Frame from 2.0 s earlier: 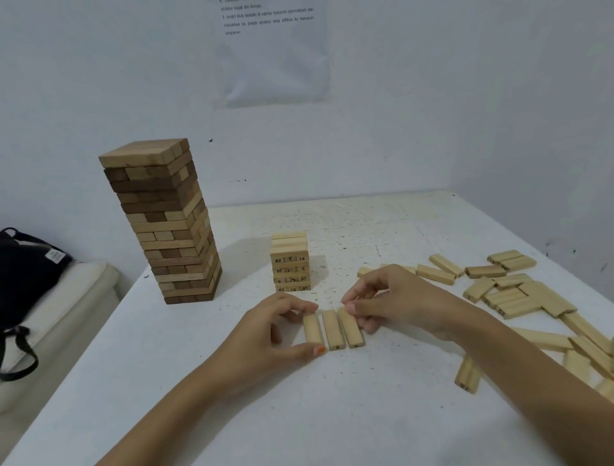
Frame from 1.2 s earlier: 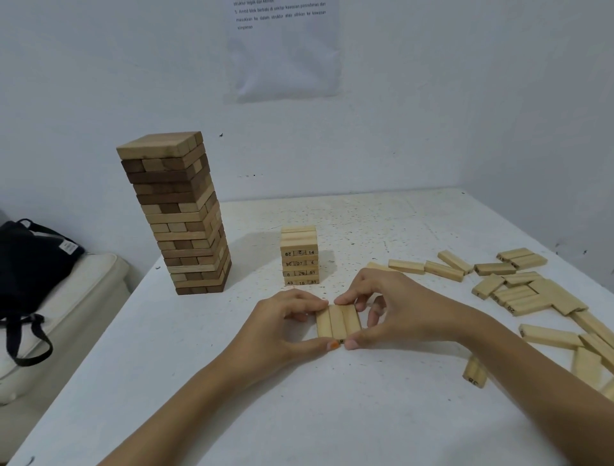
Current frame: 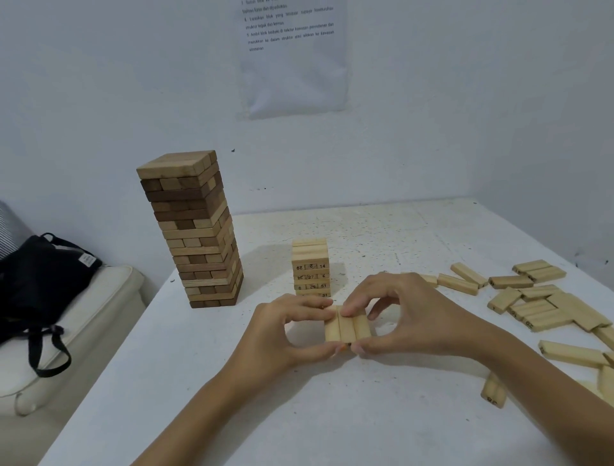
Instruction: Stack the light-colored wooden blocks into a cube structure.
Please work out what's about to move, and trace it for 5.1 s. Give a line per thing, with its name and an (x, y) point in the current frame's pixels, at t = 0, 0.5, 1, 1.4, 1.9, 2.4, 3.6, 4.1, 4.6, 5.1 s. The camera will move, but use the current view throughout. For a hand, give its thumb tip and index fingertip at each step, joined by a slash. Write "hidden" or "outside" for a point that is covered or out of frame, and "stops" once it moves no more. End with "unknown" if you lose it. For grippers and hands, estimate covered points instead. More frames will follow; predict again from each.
row of three light wooden blocks: (347, 328) (322, 250) (312, 242) stops
left hand: (344, 349)/(340, 311) (318, 266)/(318, 241) (307, 252)/(308, 234) (306, 256)/(307, 239) (277, 212)/(287, 205) (272, 220)/(286, 223) (290, 221)/(311, 225) (274, 230)/(292, 236) (295, 245)/(335, 250) (288, 242)/(335, 247)
right hand: (353, 347)/(339, 316) (327, 266)/(317, 241) (311, 252)/(305, 235) (310, 255)/(304, 239) (333, 209)/(317, 210) (334, 225)/(335, 223) (327, 227)/(322, 229) (343, 231)/(324, 237) (328, 244)/(292, 256) (330, 242)/(290, 256)

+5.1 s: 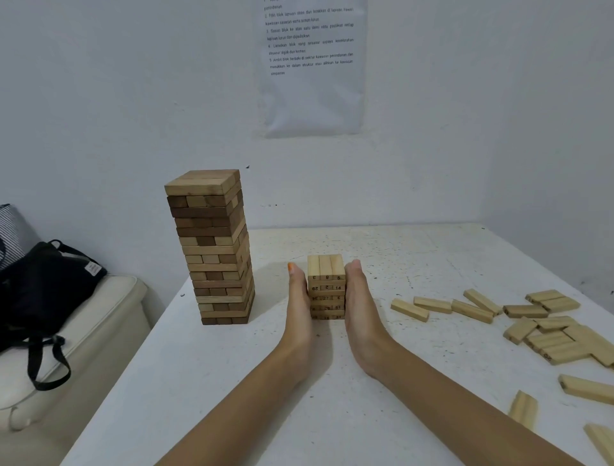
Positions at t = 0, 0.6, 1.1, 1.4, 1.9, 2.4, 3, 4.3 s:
light wooden block: (410, 309) (410, 309) (410, 309) (418, 312) (485, 313) (529, 324) (496, 336) (343, 361)
light wooden block: (472, 311) (472, 311) (472, 311) (469, 309) (546, 291) (597, 343) (596, 330) (392, 333)
light wooden block: (567, 354) (567, 354) (567, 354) (567, 354) (567, 354) (567, 354) (565, 346) (366, 357)
left hand: (307, 262)/(354, 269) (307, 254)/(340, 262) (399, 285)/(409, 258) (422, 307)/(429, 282) (491, 313)/(492, 291) (532, 318)/(536, 307) (494, 330)/(505, 315) (335, 346)/(338, 335)
right hand: (347, 264)/(307, 276) (349, 253)/(318, 256) (433, 256)/(416, 245) (472, 310)/(460, 297) (527, 286)/(515, 267) (554, 352)/(531, 325) (553, 366)/(553, 335) (365, 330)/(359, 319)

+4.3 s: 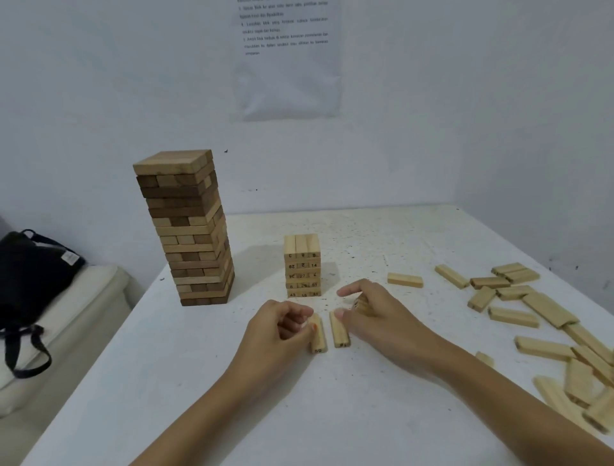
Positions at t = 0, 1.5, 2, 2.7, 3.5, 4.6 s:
light wooden block: (318, 333) (344, 343) (343, 340) (343, 342) (345, 347) (306, 231)
light wooden block: (363, 306) (340, 319) (339, 318) (340, 319) (340, 322) (307, 220)
light wooden block: (339, 329) (343, 329) (341, 328) (342, 330) (343, 334) (306, 225)
left hand: (310, 320)/(312, 309) (310, 325)/(313, 305) (329, 343)/(322, 305) (338, 348)/(336, 319) (341, 359)/(333, 334) (295, 241)/(288, 226)
right hand: (338, 304)/(333, 294) (351, 347)/(337, 287) (351, 342)/(345, 297) (353, 340)/(345, 318) (357, 358)/(347, 331) (320, 238)/(329, 211)

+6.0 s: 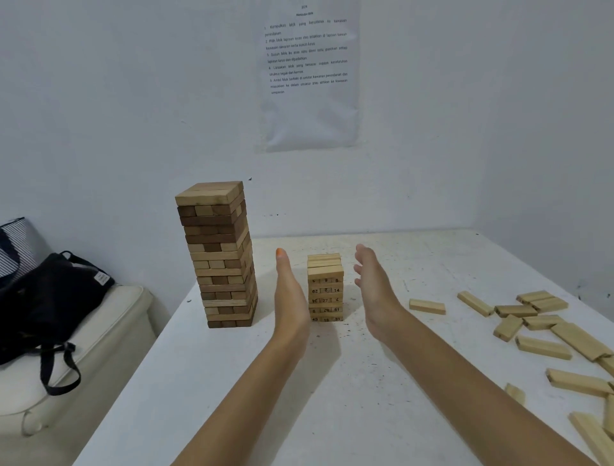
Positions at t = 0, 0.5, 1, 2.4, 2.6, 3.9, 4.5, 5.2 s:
light wooden block: (515, 394) (515, 394) (515, 394) (515, 394) (515, 394) (536, 330) (502, 329) (369, 345)
light wooden block: (577, 342) (577, 342) (577, 342) (577, 342) (577, 342) (584, 339) (524, 308) (392, 340)
light wooden block: (593, 437) (593, 437) (593, 437) (593, 437) hidden hidden (555, 310) (414, 315)

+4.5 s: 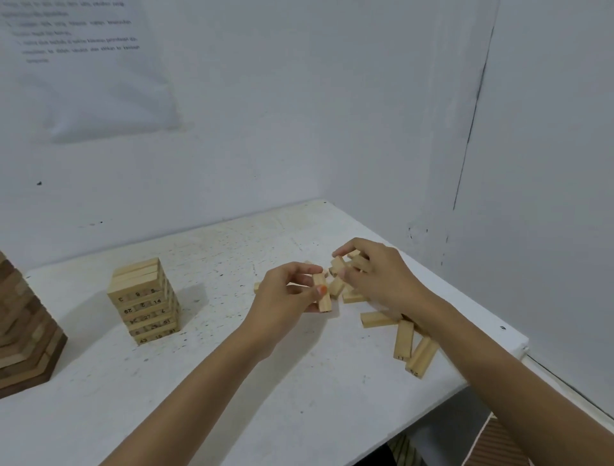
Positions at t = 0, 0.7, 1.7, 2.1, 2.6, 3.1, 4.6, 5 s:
light wooden block: (322, 292) (200, 352) (188, 360) (189, 358) (190, 357) (189, 359) (149, 310) (111, 269)
light wooden block: (339, 267) (223, 337) (207, 351) (207, 351) (204, 352) (203, 353) (165, 304) (126, 266)
light wooden block: (360, 262) (251, 301) (242, 341) (234, 340) (227, 342) (226, 345) (194, 295) (153, 260)
left hand: (322, 286)/(325, 272) (201, 342)/(204, 327) (197, 379)/(188, 331) (199, 370)/(191, 326) (200, 372)/(193, 325) (199, 373)/(192, 326) (158, 330)/(147, 287) (113, 283)/(116, 257)
right hand: (340, 264)/(333, 254) (217, 327)/(214, 319) (221, 326)/(217, 330) (221, 374)/(211, 326) (206, 375)/(201, 332) (206, 383)/(198, 331) (174, 329)/(164, 286) (129, 283)/(131, 252)

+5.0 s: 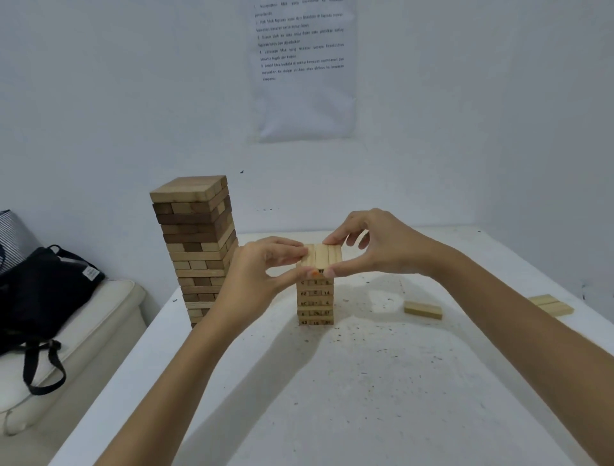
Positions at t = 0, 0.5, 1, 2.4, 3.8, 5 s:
light wooden block: (509, 336) (509, 336) (509, 336) (509, 336) (509, 336) (496, 306)
left hand: (317, 270)/(312, 247) (310, 268)/(305, 247) (309, 267)/(306, 251) (295, 239)/(323, 253) (329, 248)/(325, 211) (507, 302)/(512, 291)
right hand: (321, 272)/(320, 245) (316, 268)/(313, 245) (314, 272)/(313, 247) (331, 241)/(323, 245) (357, 238)/(354, 219) (547, 314)/(523, 284)

